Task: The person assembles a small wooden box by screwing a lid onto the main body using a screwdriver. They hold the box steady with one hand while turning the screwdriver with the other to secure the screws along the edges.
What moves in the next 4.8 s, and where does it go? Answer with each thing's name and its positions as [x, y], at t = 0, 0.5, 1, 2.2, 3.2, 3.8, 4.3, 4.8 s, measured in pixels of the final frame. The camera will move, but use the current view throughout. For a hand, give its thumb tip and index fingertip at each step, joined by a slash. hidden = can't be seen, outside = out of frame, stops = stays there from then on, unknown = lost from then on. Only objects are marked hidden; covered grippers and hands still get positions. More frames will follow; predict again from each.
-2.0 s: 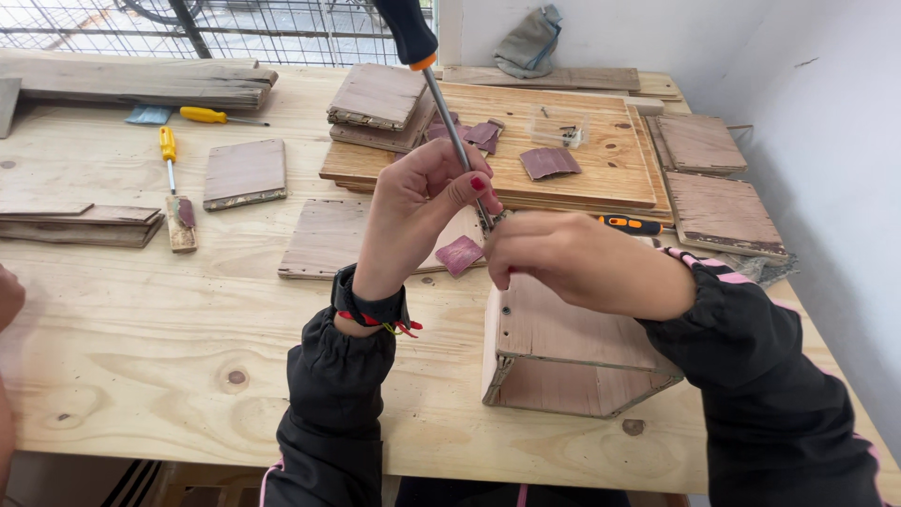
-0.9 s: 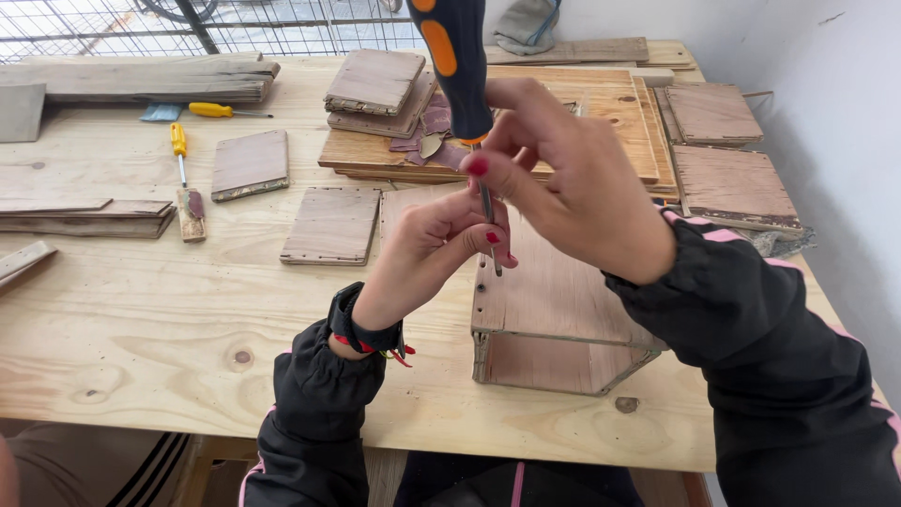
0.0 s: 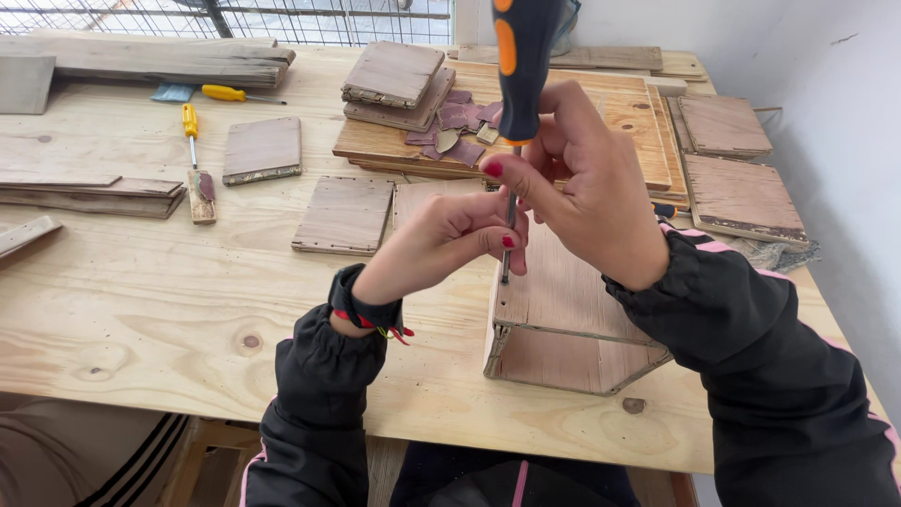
large screwdriver with black and orange handle: [518, 127] [536, 141] [535, 138] [547, 114] [605, 131] [569, 56] [631, 125] [748, 266]
partly assembled wooden box: [574, 307] [574, 307] [574, 307] [574, 307] [583, 280] [573, 236] [576, 235] [527, 237]
left hand: [517, 231]/[512, 251] [521, 235]/[529, 245] [523, 237]/[529, 239] [518, 217]/[561, 223] [519, 174]/[502, 206] [510, 142]/[495, 165] [513, 141]/[494, 172] [543, 117]/[502, 158]
right hand: [492, 158]/[515, 125] [521, 166]/[506, 152] [546, 95]/[534, 26] [595, 38]/[568, 5] [636, 71]/outside outside outside [879, 313]/[881, 264]

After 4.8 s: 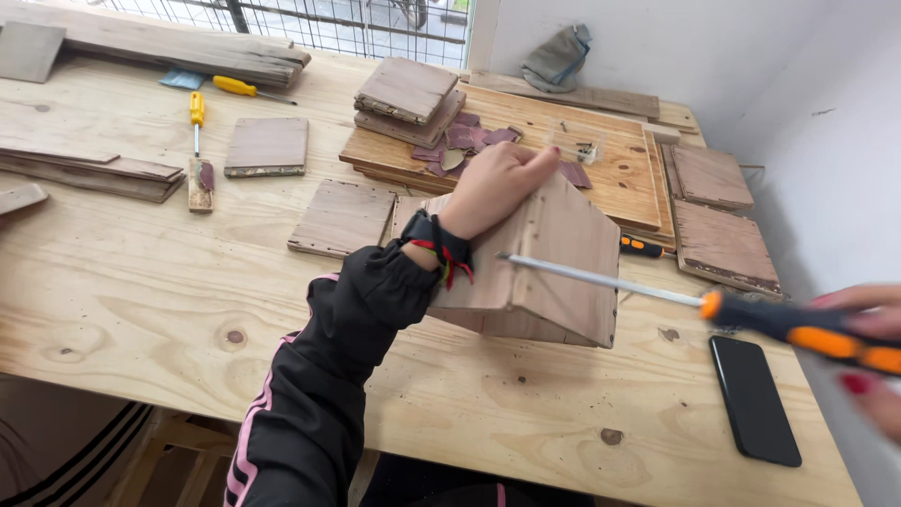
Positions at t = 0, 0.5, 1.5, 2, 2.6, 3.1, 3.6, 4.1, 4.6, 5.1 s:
large screwdriver with black and orange handle: [732, 310] [794, 366] [785, 411] [783, 419] [752, 441] [774, 447] [790, 439] [806, 430] [778, 431] [774, 413]
partly assembled wooden box: [528, 261] [514, 257] stops
small dark screw: [503, 258] [503, 258] [572, 312] [571, 319] [570, 319] [568, 313] [567, 310] [566, 307] [567, 311] [573, 311]
left hand: [557, 149]/[513, 182] [591, 178]/[545, 208] [610, 199]/[562, 227] [616, 207]/[566, 232] [612, 207]/[566, 233] [605, 199]/[557, 227] stops
right hand: [849, 366]/[853, 320] [897, 414]/[870, 367] [880, 454]/[845, 407] [872, 444]/[815, 420] [812, 446]/[758, 453] [807, 490]/[791, 427] unknown

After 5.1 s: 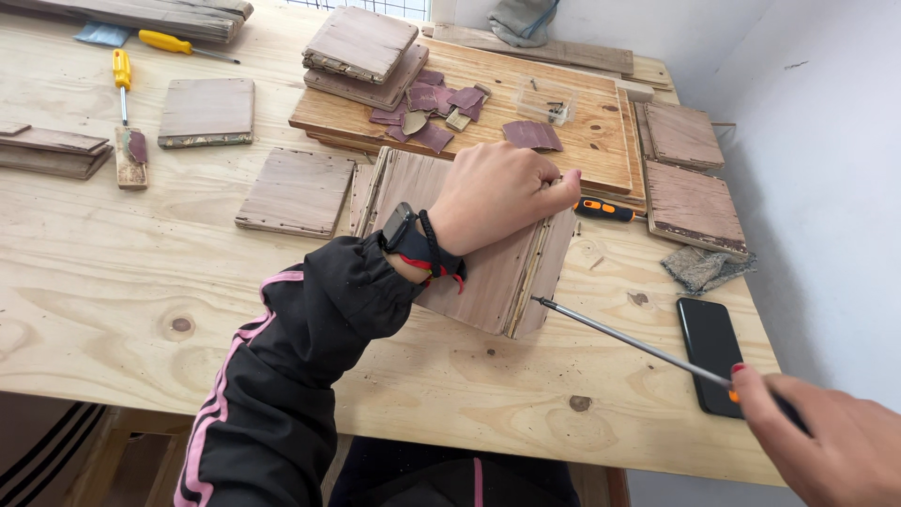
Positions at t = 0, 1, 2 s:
large screwdriver with black and orange handle: [741, 392] [713, 238] [660, 65]
partly assembled wooden box: [472, 245] [540, 277] [536, 279]
small dark screw: [538, 299] [470, 261] [470, 261]
left hand: [571, 173]/[523, 204] [487, 167]/[468, 201] [520, 221]/[539, 231]
right hand: [760, 390]/[763, 414] [707, 290]/[719, 221] outside

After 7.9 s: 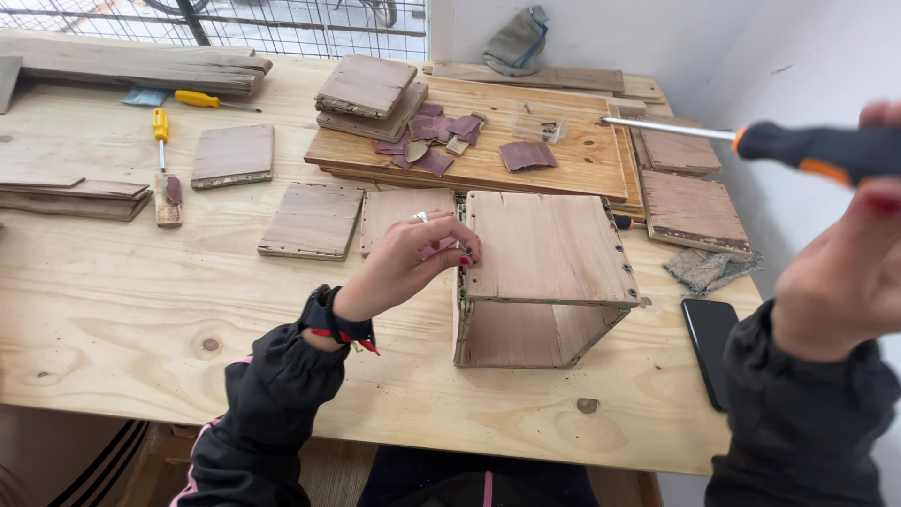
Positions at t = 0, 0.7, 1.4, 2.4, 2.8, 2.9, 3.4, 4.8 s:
large screwdriver with black and orange handle: hidden [691, 265] [664, 266] [798, 234] [864, 217] [868, 229] [799, 173] [789, 151]
partly assembled wooden box: [542, 277] [542, 277] [542, 277] [536, 276] [514, 283] [512, 279] [505, 271] [507, 262]
left hand: [466, 253]/[475, 254] [462, 249]/[459, 251] [440, 214]/[441, 211] [529, 294]/[555, 259] [486, 254]/[525, 258] [484, 244]/[519, 251] [490, 337]/[476, 313] [523, 349]/[499, 346]

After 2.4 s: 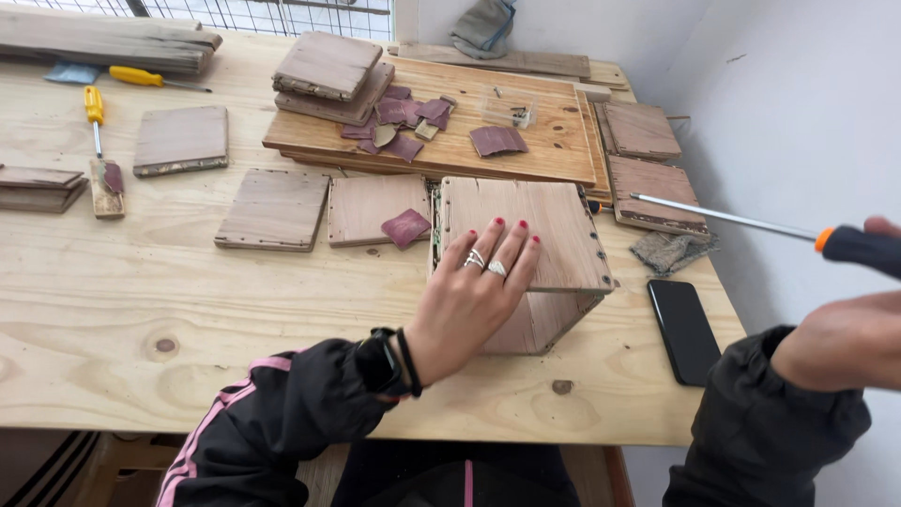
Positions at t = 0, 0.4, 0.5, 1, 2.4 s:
large screwdriver with black and orange handle: [768, 213] [827, 196] [829, 208] [772, 154] [769, 131]
partly assembled wooden box: [518, 261] [496, 269] [495, 265] [487, 256] [487, 247]
left hand: [513, 279]/[538, 243] [468, 240]/[509, 242] [466, 229]/[502, 236] [473, 323]/[459, 300] [505, 334]/[481, 333]

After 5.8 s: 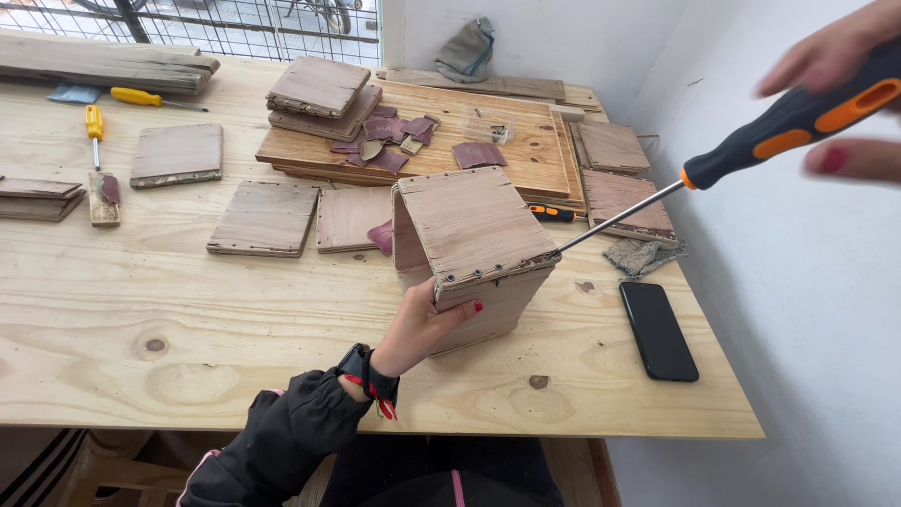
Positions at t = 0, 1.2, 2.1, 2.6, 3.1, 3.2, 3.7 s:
large screwdriver with black and orange handle: [703, 170] hidden [722, 302] [604, 310] [558, 302] [538, 289] [518, 303]
partly assembled wooden box: [470, 253] [427, 212] [447, 249] [460, 252] [466, 220] [459, 208] [425, 199]
left hand: [478, 307]/[480, 281] [438, 300]/[439, 276] [402, 306]/[422, 285] [396, 228]/[390, 227] [401, 162]/[418, 140] [402, 146]/[420, 135] [383, 172]/[406, 165]

